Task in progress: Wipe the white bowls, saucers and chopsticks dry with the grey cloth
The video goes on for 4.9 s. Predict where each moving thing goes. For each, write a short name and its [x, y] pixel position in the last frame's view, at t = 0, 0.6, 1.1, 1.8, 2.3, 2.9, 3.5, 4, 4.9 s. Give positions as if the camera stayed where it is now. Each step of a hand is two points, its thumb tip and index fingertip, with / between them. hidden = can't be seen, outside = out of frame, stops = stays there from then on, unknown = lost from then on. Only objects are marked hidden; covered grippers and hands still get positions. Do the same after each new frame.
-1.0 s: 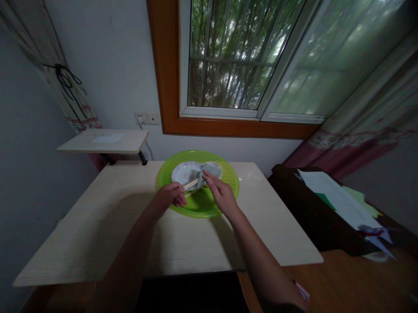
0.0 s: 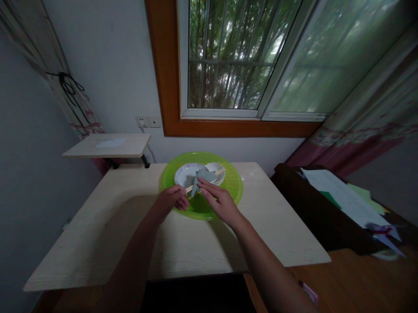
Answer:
grey cloth: [202, 178] [214, 173] [213, 172] [200, 179] [203, 184] [212, 185] [201, 186] [210, 177] [224, 167]
pair of wooden chopsticks: [202, 181] [201, 184] [202, 184] [200, 182] [196, 182] [192, 180] [197, 179] [198, 170] [194, 165]
left hand: [188, 191]/[186, 196] [190, 192]/[189, 197] [190, 193]/[189, 198] [187, 191]/[187, 195] [183, 184]/[183, 190] [174, 178]/[176, 181] [184, 177]/[186, 180] [181, 166]/[182, 168] [179, 164]/[178, 167]
right hand: [202, 193]/[195, 185] [214, 185]/[208, 177] [210, 187]/[204, 179] [201, 194]/[195, 183] [206, 184]/[204, 180] [212, 183]/[209, 180] [201, 183]/[198, 179] [209, 174]/[206, 170] [225, 156]/[226, 155]

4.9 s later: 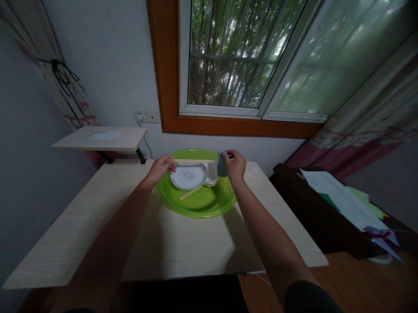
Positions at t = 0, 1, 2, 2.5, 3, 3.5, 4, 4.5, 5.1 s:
grey cloth: [222, 164] [196, 168] [193, 173] [194, 170] [200, 170] [207, 166] [195, 164] [194, 170] [216, 154]
pair of wooden chopsticks: [191, 161] [191, 164] [190, 167] [187, 164] [186, 163] [184, 160] [189, 170] [185, 165] [182, 158]
left hand: [175, 160]/[174, 163] [176, 160]/[175, 163] [177, 162]/[176, 165] [172, 158]/[172, 162] [172, 158]/[171, 161] [170, 158]/[168, 160] [181, 165]/[180, 167] [174, 159]/[172, 161] [166, 154]/[163, 157]
right hand: [223, 153]/[224, 152] [195, 168]/[197, 164] [192, 171]/[191, 167] [196, 169]/[195, 164] [201, 168]/[199, 164] [208, 161]/[206, 158] [198, 164]/[196, 159] [194, 169]/[193, 164] [221, 152]/[222, 149]

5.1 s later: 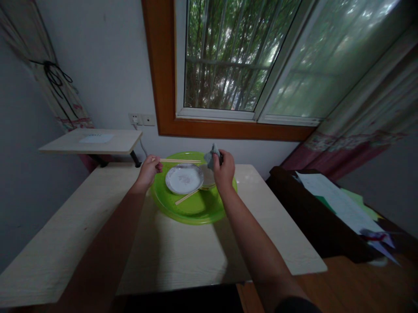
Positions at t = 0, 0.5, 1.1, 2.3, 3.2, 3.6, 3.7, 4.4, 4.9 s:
grey cloth: [212, 157] [191, 171] [192, 172] [191, 168] [193, 169] [204, 162] [200, 164] [196, 168] [202, 165]
pair of wooden chopsticks: [178, 161] [180, 165] [185, 161] [186, 166] [186, 166] [183, 161] stops
left hand: [161, 157]/[158, 160] [168, 156]/[166, 160] [184, 158]/[182, 160] [187, 170]/[188, 172] [187, 168]/[189, 169] [178, 162]/[181, 162] [182, 164]/[184, 165] [184, 165]/[184, 167] [179, 163]/[181, 166]
right hand: [217, 156]/[218, 152] [192, 171]/[190, 167] [191, 172]/[192, 168] [194, 171]/[191, 165] [196, 169]/[194, 164] [206, 163]/[205, 159] [201, 166]/[200, 161] [198, 168]/[197, 163] [202, 166]/[202, 162]

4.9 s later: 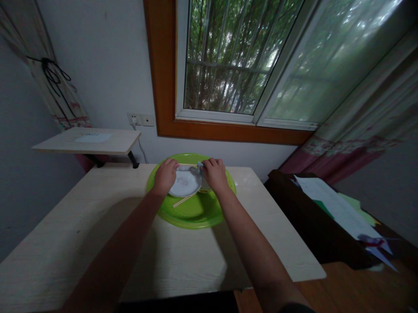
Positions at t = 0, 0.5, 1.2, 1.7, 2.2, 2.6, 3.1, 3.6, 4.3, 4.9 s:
grey cloth: [201, 167] [197, 169] [203, 164] [210, 160] [190, 171] [195, 173] stops
left hand: [178, 165]/[180, 168] [179, 167]/[180, 170] [175, 164]/[178, 166] [175, 166]/[177, 170] [183, 171]/[184, 175] [183, 167]/[183, 168] [183, 167]/[182, 165] [178, 165]/[180, 168] [177, 164]/[179, 166] [161, 157]/[164, 159]
right hand: [201, 168]/[201, 164] [199, 169]/[199, 165] [204, 166]/[203, 162] [213, 159]/[212, 155] [193, 174]/[191, 169] [196, 171]/[194, 169] [197, 170]/[195, 168] [195, 171]/[193, 169] stops

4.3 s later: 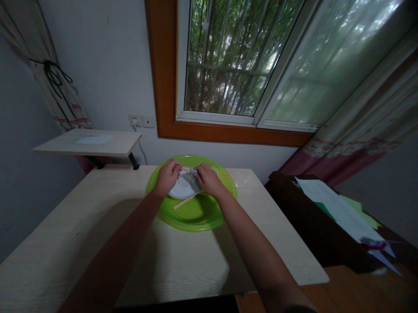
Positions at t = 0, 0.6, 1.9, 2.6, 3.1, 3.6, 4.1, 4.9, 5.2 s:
grey cloth: [193, 175] [195, 174] [206, 167] [194, 174] [199, 177] [199, 177] [213, 163] [192, 170] [196, 168]
pair of wooden chopsticks: [184, 169] [180, 166] [173, 165] [183, 168] [199, 161] [204, 158] [189, 168] [185, 167] [184, 164]
left hand: [178, 166]/[180, 168] [162, 158]/[164, 160] [149, 158]/[154, 160] [171, 159]/[170, 157] [190, 174]/[191, 174] [190, 176]/[192, 178] [184, 169]/[185, 172] [181, 167]/[184, 169] [170, 161]/[174, 162]
right hand: [194, 174]/[193, 173] [194, 173]/[194, 171] [207, 163]/[206, 160] [193, 176]/[191, 172] [197, 170]/[198, 167] [199, 167]/[200, 166] [218, 159]/[219, 155] [193, 172]/[192, 167] [198, 171]/[196, 164]

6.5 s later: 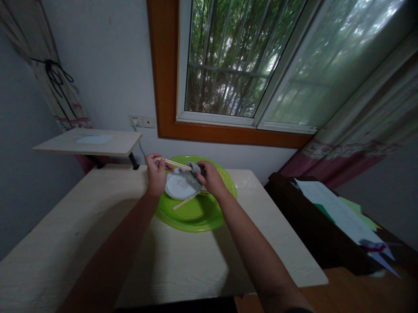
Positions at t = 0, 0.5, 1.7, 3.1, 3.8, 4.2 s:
grey cloth: [195, 170] [190, 172] [200, 170] [196, 166] [207, 161] [184, 169]
left hand: [164, 158]/[159, 157] [173, 161]/[169, 159] [150, 159]/[147, 156] [168, 159]/[164, 157] [158, 158]/[154, 157] [175, 161]/[171, 160]
right hand: [196, 172]/[196, 166] [191, 176]/[191, 168] [202, 170]/[202, 164] [199, 169]/[199, 164] [212, 162]/[214, 158] [191, 177]/[189, 174]

